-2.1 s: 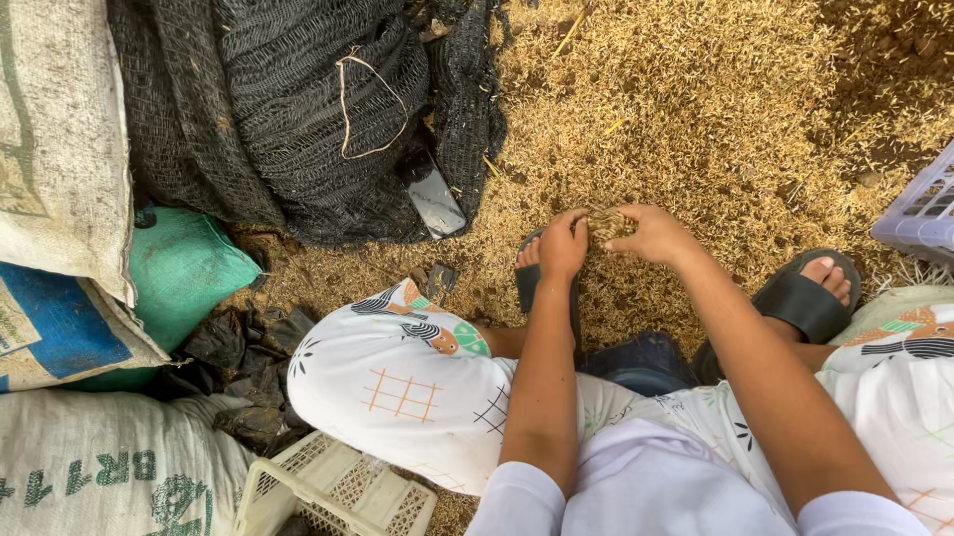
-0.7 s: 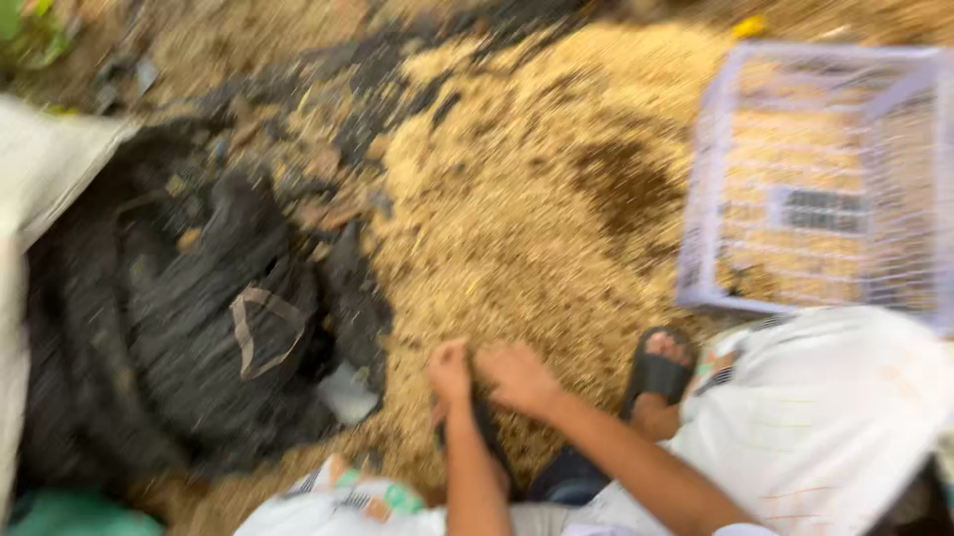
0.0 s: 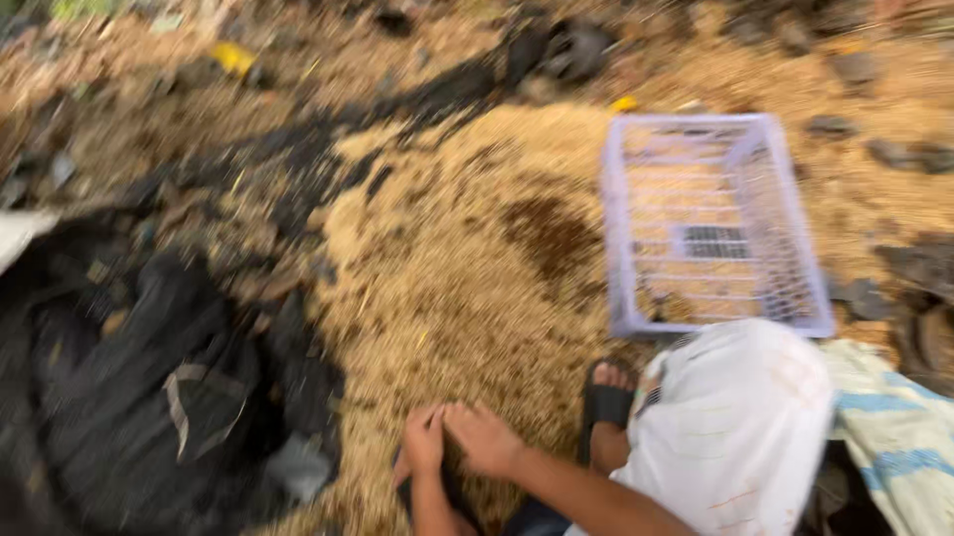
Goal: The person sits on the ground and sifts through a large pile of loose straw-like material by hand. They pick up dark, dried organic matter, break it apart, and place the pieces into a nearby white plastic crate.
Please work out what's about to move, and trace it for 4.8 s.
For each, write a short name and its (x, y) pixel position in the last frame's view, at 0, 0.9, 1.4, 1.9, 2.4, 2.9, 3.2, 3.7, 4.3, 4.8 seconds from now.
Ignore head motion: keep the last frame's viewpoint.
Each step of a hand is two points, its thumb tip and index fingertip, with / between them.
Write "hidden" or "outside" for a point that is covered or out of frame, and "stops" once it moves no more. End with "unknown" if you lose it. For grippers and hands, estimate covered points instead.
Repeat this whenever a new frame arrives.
small black planting bag: (446, 423) (435, 451) (430, 445) (424, 453) (439, 455) (440, 478) (436, 462) (463, 444) (706, 295) (734, 376)
left hand: (438, 409)/(437, 404) (463, 460)/(449, 431) (466, 445)/(454, 430) (411, 430)/(404, 435) (451, 469)/(449, 480) (457, 486)/(463, 499) (454, 478)/(456, 494) (460, 449)/(456, 440) (485, 411)/(481, 416) (518, 481)/(505, 490)
right hand: (460, 466)/(446, 416) (510, 458)/(519, 424) (506, 444)/(508, 438) (466, 449)/(462, 433) (484, 495)/(459, 468) (471, 480)/(471, 478) (470, 473)/(468, 473) (473, 459)/(480, 447) (730, 323)/(728, 335) (748, 409)/(753, 410)

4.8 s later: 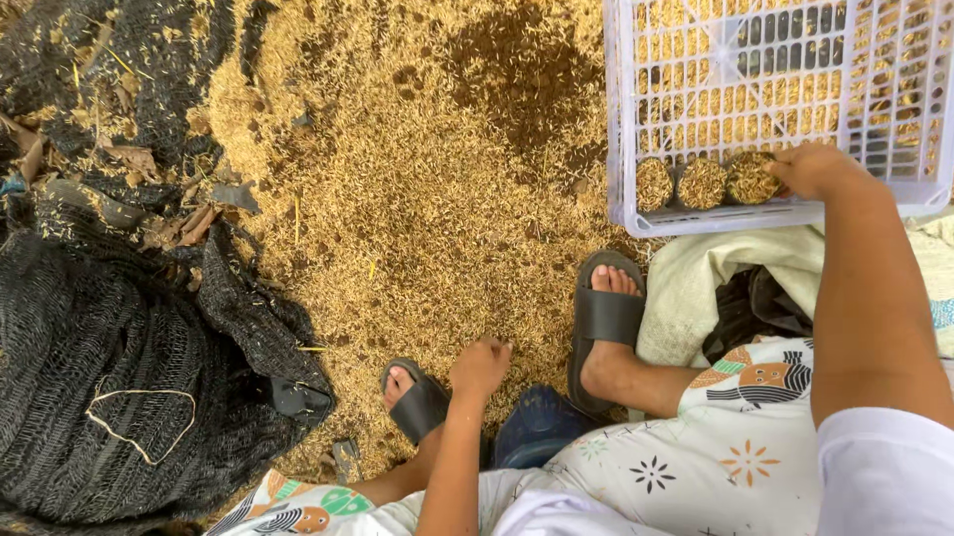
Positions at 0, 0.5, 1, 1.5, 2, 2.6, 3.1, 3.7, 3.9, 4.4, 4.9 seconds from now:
small black planting bag: (751, 179) (782, 213) stops
small black planting bag: hidden hidden hidden hidden hidden hidden hidden hidden (778, 293) (831, 315) (678, 140)
lavender plastic crate: (778, 92) (796, 109) (695, 90) stops
left hand: (510, 346)/(501, 354) (567, 389)/(567, 395) (589, 350)/(603, 362) (585, 358)/(597, 369) (597, 376)/(599, 387) outside outside outside outside outside outside
right hand: (770, 169)/(776, 164) (822, 186)/(826, 166) (808, 365)/(789, 334) (807, 353)/(804, 341) (722, 310)/(732, 298) (767, 317)/(745, 295) (800, 306)/(796, 294) (775, 305)/(798, 296) (776, 292)/(791, 294) (876, 325)/(875, 320) (689, 191)/(697, 170)

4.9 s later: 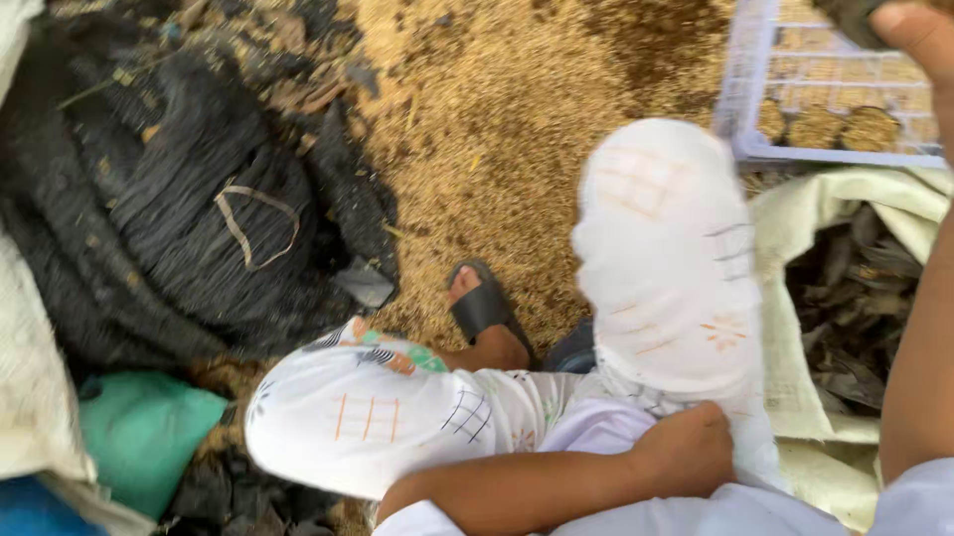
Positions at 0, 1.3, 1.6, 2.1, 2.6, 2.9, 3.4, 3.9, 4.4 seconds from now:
small black planting bag: (856, 18) (506, 224) (497, 234) (513, 237) (476, 243) (481, 239) (514, 187) (513, 186) (502, 188)
left hand: (717, 477)/(700, 472) (500, 241)/(497, 228) (501, 246)/(479, 236) (505, 250)/(503, 241) (472, 256)/(461, 234) (479, 252)/(465, 229) (512, 209)/(494, 182) (519, 200)/(500, 184) (505, 200)/(479, 179)
right hand: (848, 70)/(861, 54) (520, 236)/(516, 232) (513, 234)/(511, 222) (534, 252)/(518, 240) (505, 238)/(497, 194) (552, 273)/(523, 250) (521, 186)/(517, 171) (525, 196)/(522, 196) (556, 230)/(546, 206)

